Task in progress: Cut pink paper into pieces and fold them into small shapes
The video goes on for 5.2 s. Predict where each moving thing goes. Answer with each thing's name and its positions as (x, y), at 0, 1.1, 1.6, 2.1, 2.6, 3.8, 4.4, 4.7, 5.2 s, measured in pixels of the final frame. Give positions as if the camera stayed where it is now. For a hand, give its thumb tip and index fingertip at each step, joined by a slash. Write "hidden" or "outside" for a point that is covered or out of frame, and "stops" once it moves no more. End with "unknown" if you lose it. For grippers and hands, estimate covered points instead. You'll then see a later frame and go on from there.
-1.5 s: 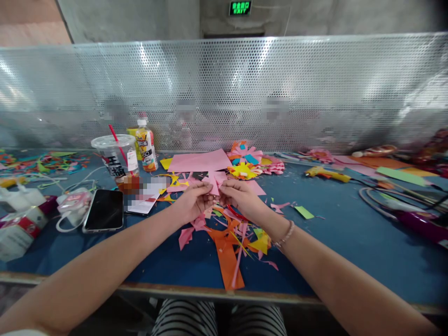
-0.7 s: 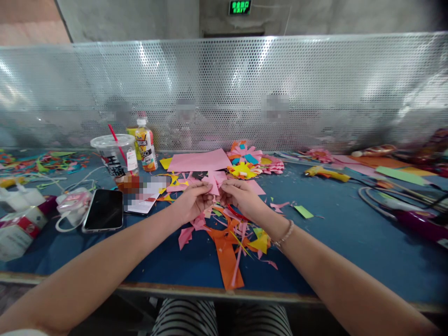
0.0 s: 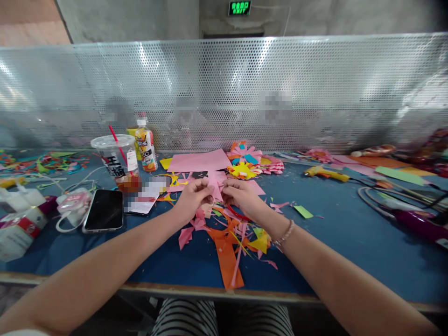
small folded pink paper piece: (216, 189) (214, 188) (214, 188) (213, 187) (209, 183) (209, 181) (211, 182) (213, 185) (213, 187)
right hand: (222, 192)/(225, 194) (219, 191)/(221, 189) (220, 190)/(221, 190) (221, 187)/(218, 190) (224, 189)/(215, 186) (225, 193)/(214, 188) (228, 190)/(217, 187) (220, 190)/(223, 194) (219, 191)/(228, 200)

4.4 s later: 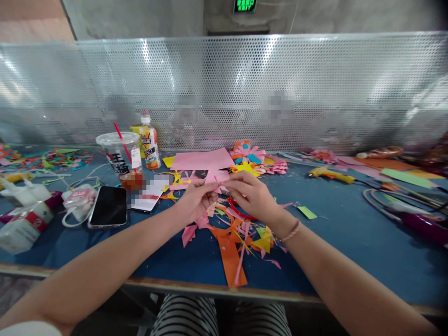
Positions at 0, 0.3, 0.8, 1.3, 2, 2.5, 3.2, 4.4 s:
small folded pink paper piece: (215, 180) (217, 184) (217, 185) (217, 186) (218, 187) (218, 187) (218, 186) (218, 191)
right hand: (232, 188)/(221, 186) (224, 189)/(227, 193) (223, 190)/(232, 199) (225, 187)/(231, 198) (221, 187)/(229, 199) (225, 184)/(230, 198) (222, 192)/(226, 200) (227, 185)/(223, 187)

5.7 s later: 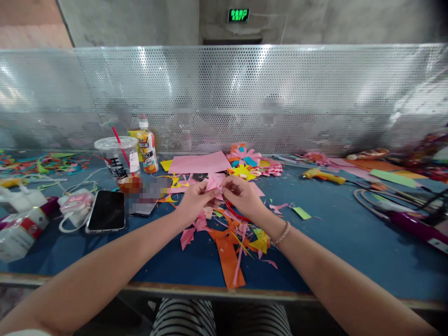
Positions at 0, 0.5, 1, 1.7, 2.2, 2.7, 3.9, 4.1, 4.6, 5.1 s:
left hand: (221, 190)/(212, 195) (187, 182)/(189, 168) (201, 177)/(204, 176) (213, 181)/(212, 182) (214, 182)/(211, 180) (215, 184)/(213, 184) (220, 190)/(214, 189) stops

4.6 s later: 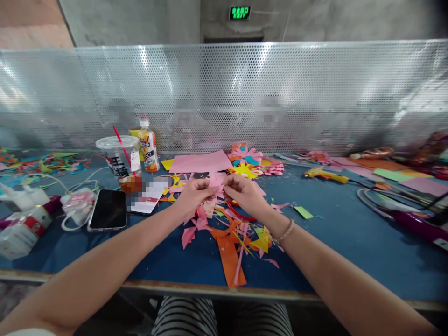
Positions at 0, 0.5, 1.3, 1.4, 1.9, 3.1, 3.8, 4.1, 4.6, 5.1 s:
left hand: (219, 188)/(217, 189) (221, 189)/(217, 189) (221, 190)/(213, 193) (221, 190)/(211, 193) (221, 188)/(213, 191) (218, 188)/(213, 189) (219, 189)/(212, 191) (219, 193)/(213, 194) stops
right hand: (225, 188)/(225, 188) (225, 189)/(224, 188) (225, 188)/(221, 192) (225, 189)/(221, 191) (228, 193)/(218, 192) (228, 195)/(216, 192) (228, 188)/(226, 191) (219, 191)/(227, 201) (219, 191)/(227, 201) (224, 186)/(228, 194)

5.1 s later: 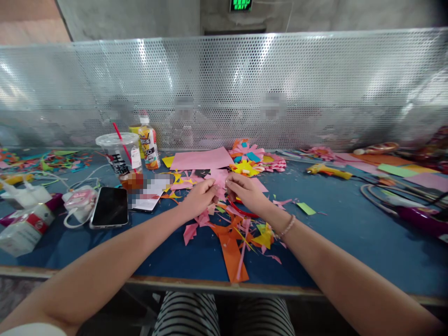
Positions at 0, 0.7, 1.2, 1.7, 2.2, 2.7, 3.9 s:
left hand: (221, 185)/(214, 194) (225, 186)/(215, 198) (219, 179)/(221, 190) (218, 187)/(219, 184) (221, 188)/(219, 187) (219, 191)/(217, 189) (221, 191)/(219, 191)
right hand: (226, 183)/(230, 190) (224, 183)/(231, 192) (224, 191)/(232, 199) (222, 189)/(229, 190) (220, 187)/(224, 189) (219, 190)/(224, 189) (220, 192)/(226, 191)

